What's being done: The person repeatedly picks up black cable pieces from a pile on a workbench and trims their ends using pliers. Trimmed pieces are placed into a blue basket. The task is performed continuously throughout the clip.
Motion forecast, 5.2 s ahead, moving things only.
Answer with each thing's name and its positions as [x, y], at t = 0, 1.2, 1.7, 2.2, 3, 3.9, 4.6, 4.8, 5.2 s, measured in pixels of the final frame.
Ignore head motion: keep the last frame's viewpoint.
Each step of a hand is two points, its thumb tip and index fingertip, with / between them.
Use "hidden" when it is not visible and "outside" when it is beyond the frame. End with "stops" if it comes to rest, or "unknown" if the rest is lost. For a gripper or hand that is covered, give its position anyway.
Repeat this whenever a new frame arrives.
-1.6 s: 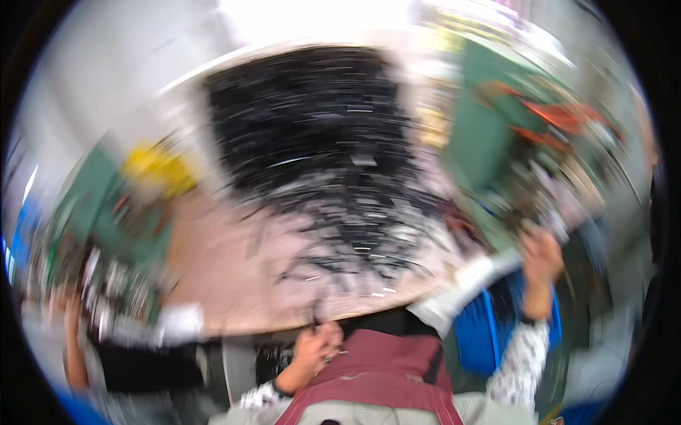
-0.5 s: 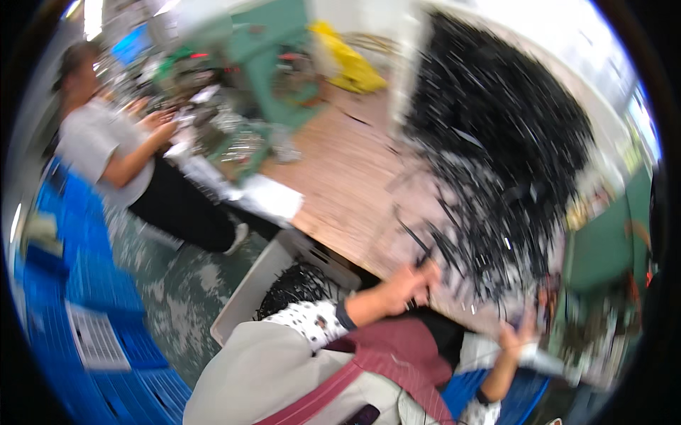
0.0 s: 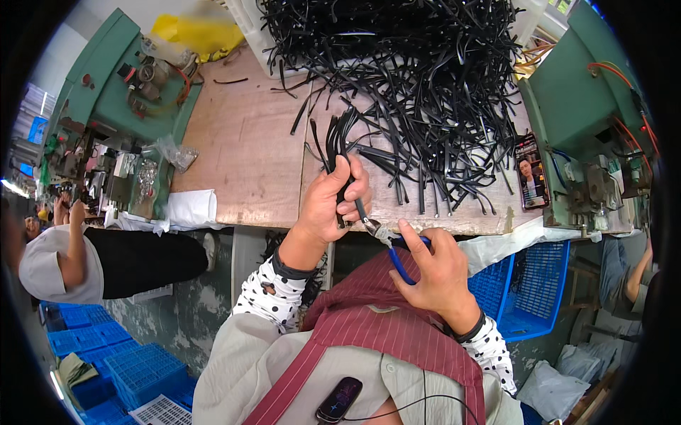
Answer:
bunch of black plastic strips: [340, 161] [318, 184] [336, 136] [345, 173] [312, 205] [329, 143] [325, 144] [317, 139] [307, 165]
left hand: [335, 153]/[354, 174] [320, 176]/[339, 185] [333, 146]/[326, 141] [337, 163]/[354, 190] [322, 216]/[344, 209] [338, 155]/[320, 157] [317, 164]/[311, 156] [307, 155]/[303, 145] [321, 167]/[325, 175]
right hand: [399, 271]/[402, 223] [388, 279]/[395, 228] [388, 285]/[399, 235] [391, 275]/[394, 227] [383, 290]/[389, 233] [382, 288]/[392, 237] [382, 290]/[394, 238] [381, 291]/[393, 237] [388, 281]/[400, 230]

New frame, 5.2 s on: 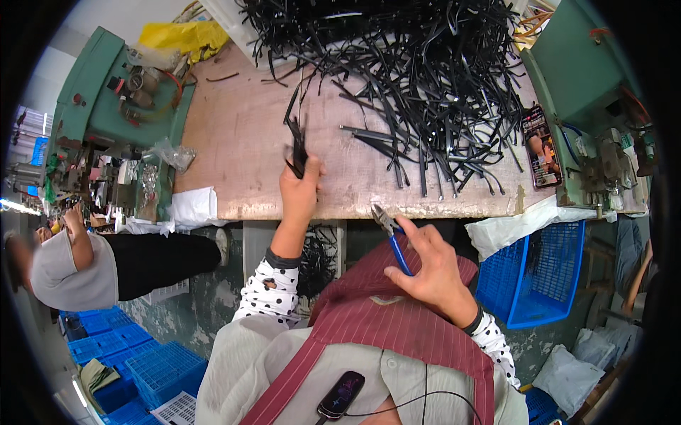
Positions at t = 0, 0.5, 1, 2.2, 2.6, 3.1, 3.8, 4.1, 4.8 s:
blue-handled cutting pliers: [392, 231] [376, 244] [382, 239] [375, 247] [370, 200] [406, 210] [425, 248] [426, 236] [408, 237]
bunch of black plastic strips: [299, 155] [323, 172] [297, 184] [360, 107] [373, 111] [316, 104] [390, 174] [386, 167] [354, 178]
left hand: [313, 156]/[319, 164] [313, 159]/[332, 190] [285, 188]/[322, 199] [370, 116]/[381, 108] [361, 114]/[378, 112] [337, 96]/[337, 96] [380, 136]/[400, 160] [378, 149]/[400, 177] [348, 176]/[373, 193]
right hand: [390, 271]/[399, 216] [391, 268]/[383, 222] [392, 273]/[390, 219] [382, 276]/[391, 228] [378, 227]/[379, 194] [413, 233]/[422, 190] [422, 275]/[440, 229] [426, 269]/[441, 218] [411, 276]/[417, 222]

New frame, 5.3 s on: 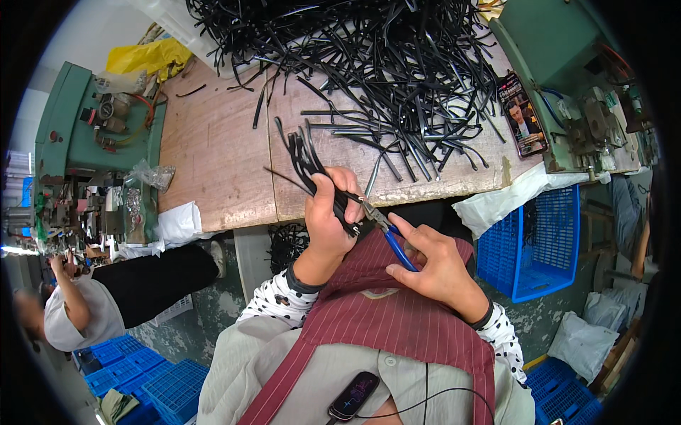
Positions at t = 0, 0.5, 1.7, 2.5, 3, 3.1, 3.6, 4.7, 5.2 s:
blue-handled cutting pliers: [387, 231] [390, 236] [387, 234] [383, 234] [388, 236] [386, 238] [367, 232] [389, 227] [384, 227]
bunch of black plastic strips: [319, 178] [278, 264] hidden hidden hidden hidden hidden hidden hidden
bunch of black plastic strips: [373, 174] [373, 174] [342, 162] [311, 196] [340, 118] [339, 102] [300, 99] [333, 161] [305, 183]
left hand: [315, 178]/[342, 186] [266, 255]/[258, 242] [332, 160]/[354, 171] [320, 201]/[339, 196] [345, 119]/[346, 111] [344, 114]/[348, 108] [302, 102]/[301, 88] [336, 149]/[356, 160] [306, 177]/[328, 174]
right hand: [390, 272]/[390, 215] [390, 278]/[394, 223] [401, 263]/[396, 213] [387, 276]/[388, 219] [387, 275]/[393, 220] [387, 279]/[392, 222] [369, 269]/[374, 216] [400, 257]/[398, 205] [392, 262]/[392, 208]

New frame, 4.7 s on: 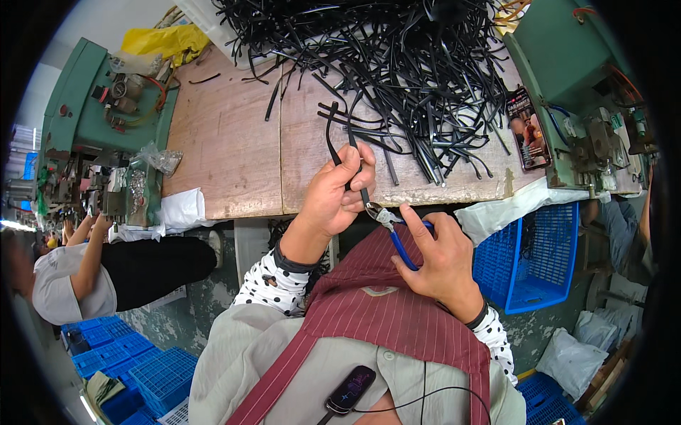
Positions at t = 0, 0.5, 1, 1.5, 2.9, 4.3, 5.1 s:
blue-handled cutting pliers: [393, 226] [387, 226] [388, 227] [392, 230] [382, 232] [392, 228] [380, 231]
bunch of black plastic strips: [345, 157] [314, 176] [319, 179] [368, 127] [343, 157] [385, 145] [338, 155]
left hand: [348, 146]/[366, 159] [317, 171]/[338, 170] [323, 171]/[340, 171] [372, 139]/[380, 136] [340, 149]/[354, 171] [380, 151]/[370, 146] [338, 147]/[353, 170]
right hand: [401, 256]/[403, 205] [393, 261]/[398, 208] [386, 267]/[393, 211] [387, 271]/[400, 214] [395, 260]/[391, 210] [388, 269]/[401, 213] [389, 264]/[392, 208]

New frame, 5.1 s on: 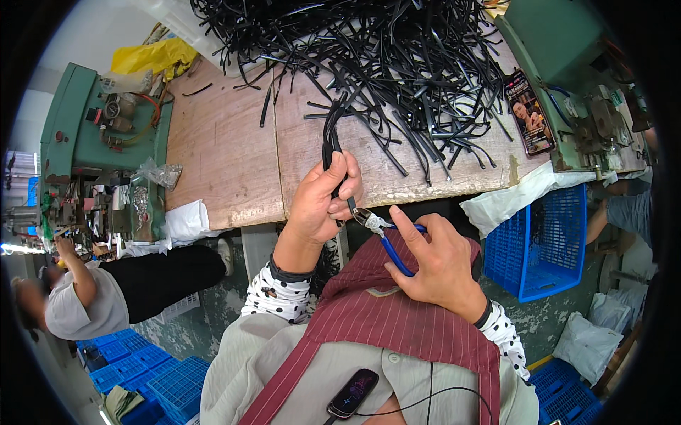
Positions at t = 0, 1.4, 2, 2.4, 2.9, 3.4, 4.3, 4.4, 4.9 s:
bunch of black plastic strips: [333, 157] [351, 109] [314, 146] [337, 167] [298, 180] [304, 186] [330, 113] [303, 117] [333, 160]
left hand: [333, 149]/[350, 171] [341, 105]/[361, 99] [323, 151]/[334, 157] [324, 157]/[346, 177] [296, 181]/[324, 188] [306, 189]/[331, 189] [320, 120]/[326, 109] [315, 123]/[313, 117] [325, 153]/[345, 173]
right hand: [395, 264]/[394, 208] [385, 274]/[391, 217] [391, 265]/[397, 210] [397, 263]/[393, 211] [391, 266]/[389, 212] [384, 272]/[386, 216] [388, 274]/[396, 217] [389, 271]/[398, 215] [396, 261]/[393, 209]

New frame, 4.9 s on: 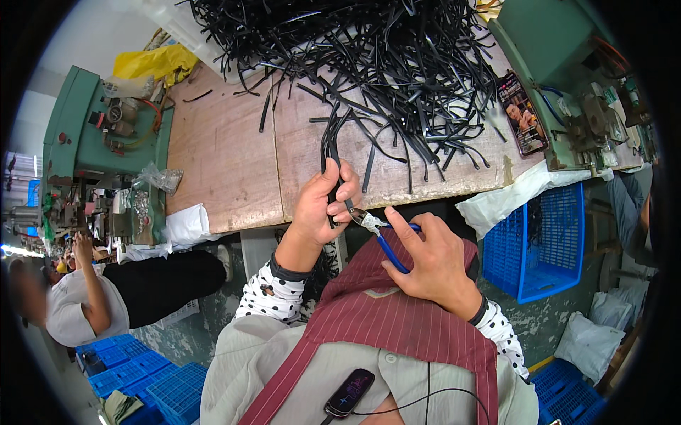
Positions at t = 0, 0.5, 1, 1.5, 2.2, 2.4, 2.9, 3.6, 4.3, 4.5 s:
blue-handled cutting pliers: [380, 231] [380, 229] [383, 233] [381, 232] [386, 238] [403, 227] [386, 233] [383, 231] [376, 243] [375, 235]
bunch of black plastic strips: [331, 163] [306, 171] [306, 189] [362, 131] [325, 147] [321, 147] [335, 161] [307, 211] [360, 140] [351, 124]
left hand: [324, 156]/[343, 175] [306, 174]/[331, 183] [315, 191]/[336, 192] [361, 142]/[362, 126] [332, 156]/[329, 150] [340, 144]/[347, 152] [344, 159]/[361, 176] [328, 204]/[338, 197] [362, 151]/[346, 140] [350, 138]/[341, 131]
right hand: [394, 260]/[389, 209] [391, 266]/[388, 212] [387, 275]/[389, 220] [383, 269]/[389, 217] [385, 269]/[396, 217] [400, 266]/[414, 212] [398, 263]/[395, 210] [388, 275]/[389, 216] [378, 272]/[384, 220] [378, 270]/[385, 216]

